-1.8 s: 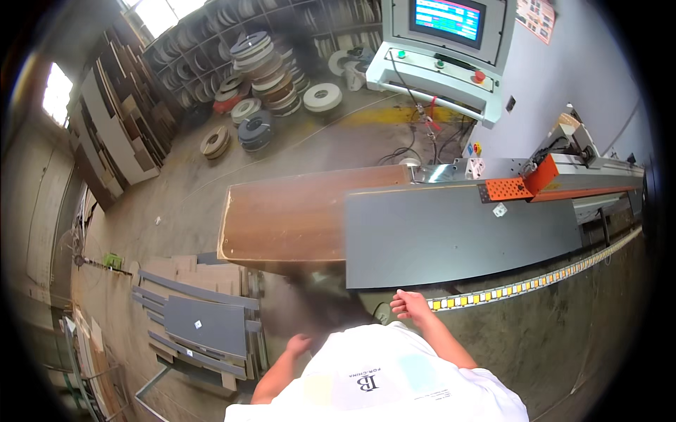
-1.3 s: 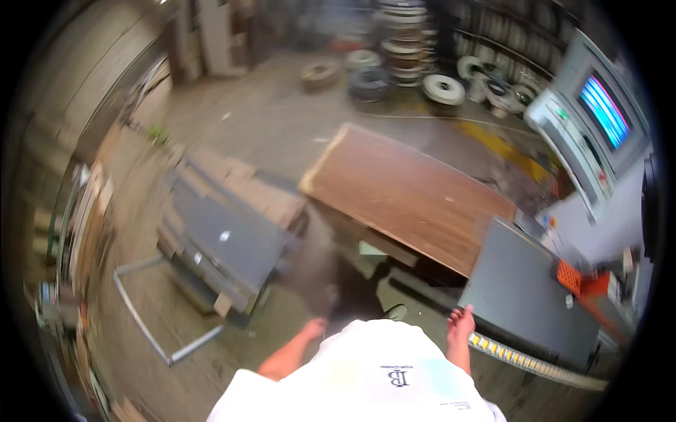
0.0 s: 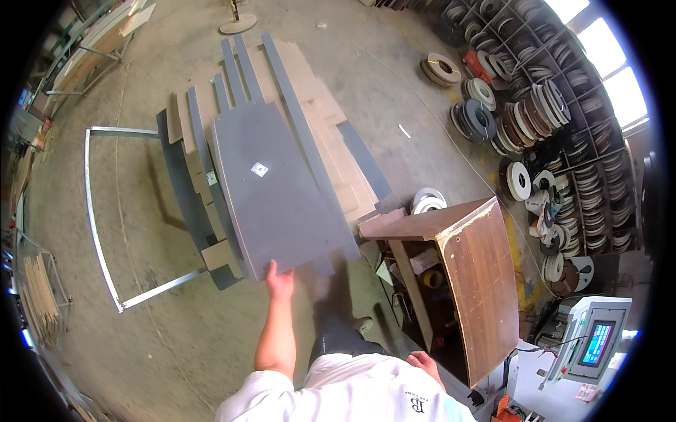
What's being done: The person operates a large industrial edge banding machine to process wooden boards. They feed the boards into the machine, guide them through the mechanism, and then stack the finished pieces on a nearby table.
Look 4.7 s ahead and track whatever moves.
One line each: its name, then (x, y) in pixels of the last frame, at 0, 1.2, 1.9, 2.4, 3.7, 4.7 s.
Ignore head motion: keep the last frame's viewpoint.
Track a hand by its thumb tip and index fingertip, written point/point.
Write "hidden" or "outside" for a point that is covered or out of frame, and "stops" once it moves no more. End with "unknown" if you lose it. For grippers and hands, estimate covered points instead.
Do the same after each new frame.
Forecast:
large gray notched panel with white label: (277, 188) (352, 255) (471, 355) (478, 354) (486, 376) (489, 407)
left hand: (270, 260)/(273, 255) (204, 309)/(225, 292) (431, 317)/(434, 306) (454, 290)/(458, 280) (436, 339)/(440, 318) (422, 365)/(424, 355)
right hand: (410, 359)/(410, 357) (407, 276)/(392, 265) (447, 386)/(446, 376) (447, 387)/(437, 383) (452, 415)/(449, 404) (461, 415)/(462, 412)

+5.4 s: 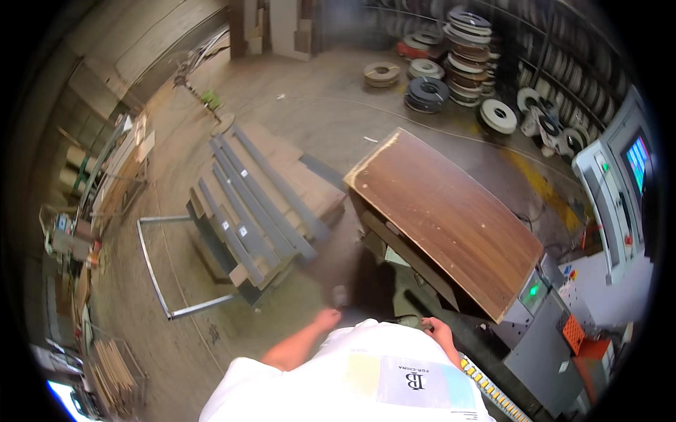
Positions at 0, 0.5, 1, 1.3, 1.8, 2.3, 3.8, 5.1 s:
short narrow gray board with white label: (248, 236) (248, 236) (248, 236) (247, 233) (261, 229) (301, 271) (482, 354) (500, 413)
left hand: (340, 317)/(340, 314) (304, 310)/(305, 312) (264, 257)/(260, 259) (264, 246)/(256, 250) (273, 252)/(276, 254) (310, 299)/(325, 294) (454, 327)/(439, 359) (484, 380)/(471, 396)
right hand: (425, 332)/(424, 325) (396, 332)/(405, 325) (371, 342)/(385, 340) (369, 352)/(384, 352) (354, 344)/(367, 342) (315, 292)/(325, 269) (509, 369)/(497, 371) (478, 405)/(485, 401)

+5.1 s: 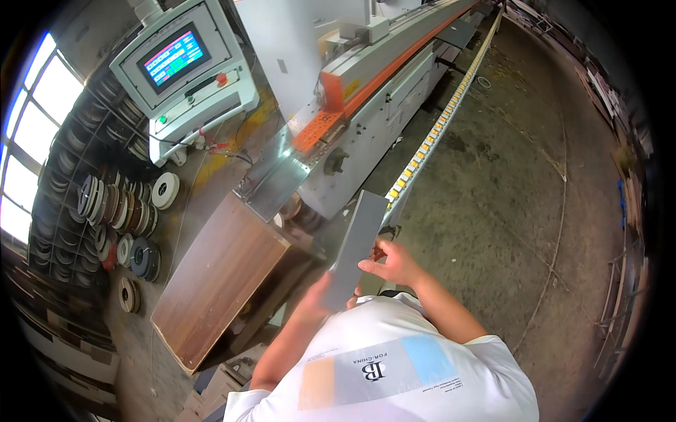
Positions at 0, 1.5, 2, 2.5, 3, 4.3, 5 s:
short narrow gray board with white label: (355, 251) (242, 208) (242, 211) (240, 211) (241, 210) (244, 207) (247, 212)
left hand: (326, 272)/(355, 274) (255, 214)/(263, 216) (259, 219)/(265, 221) (260, 219)/(266, 221) (263, 218)/(268, 220) (263, 218)/(270, 219) (258, 220)/(264, 221)
right hand: (361, 267)/(363, 251) (384, 200)/(384, 183) (382, 208)/(385, 194) stops

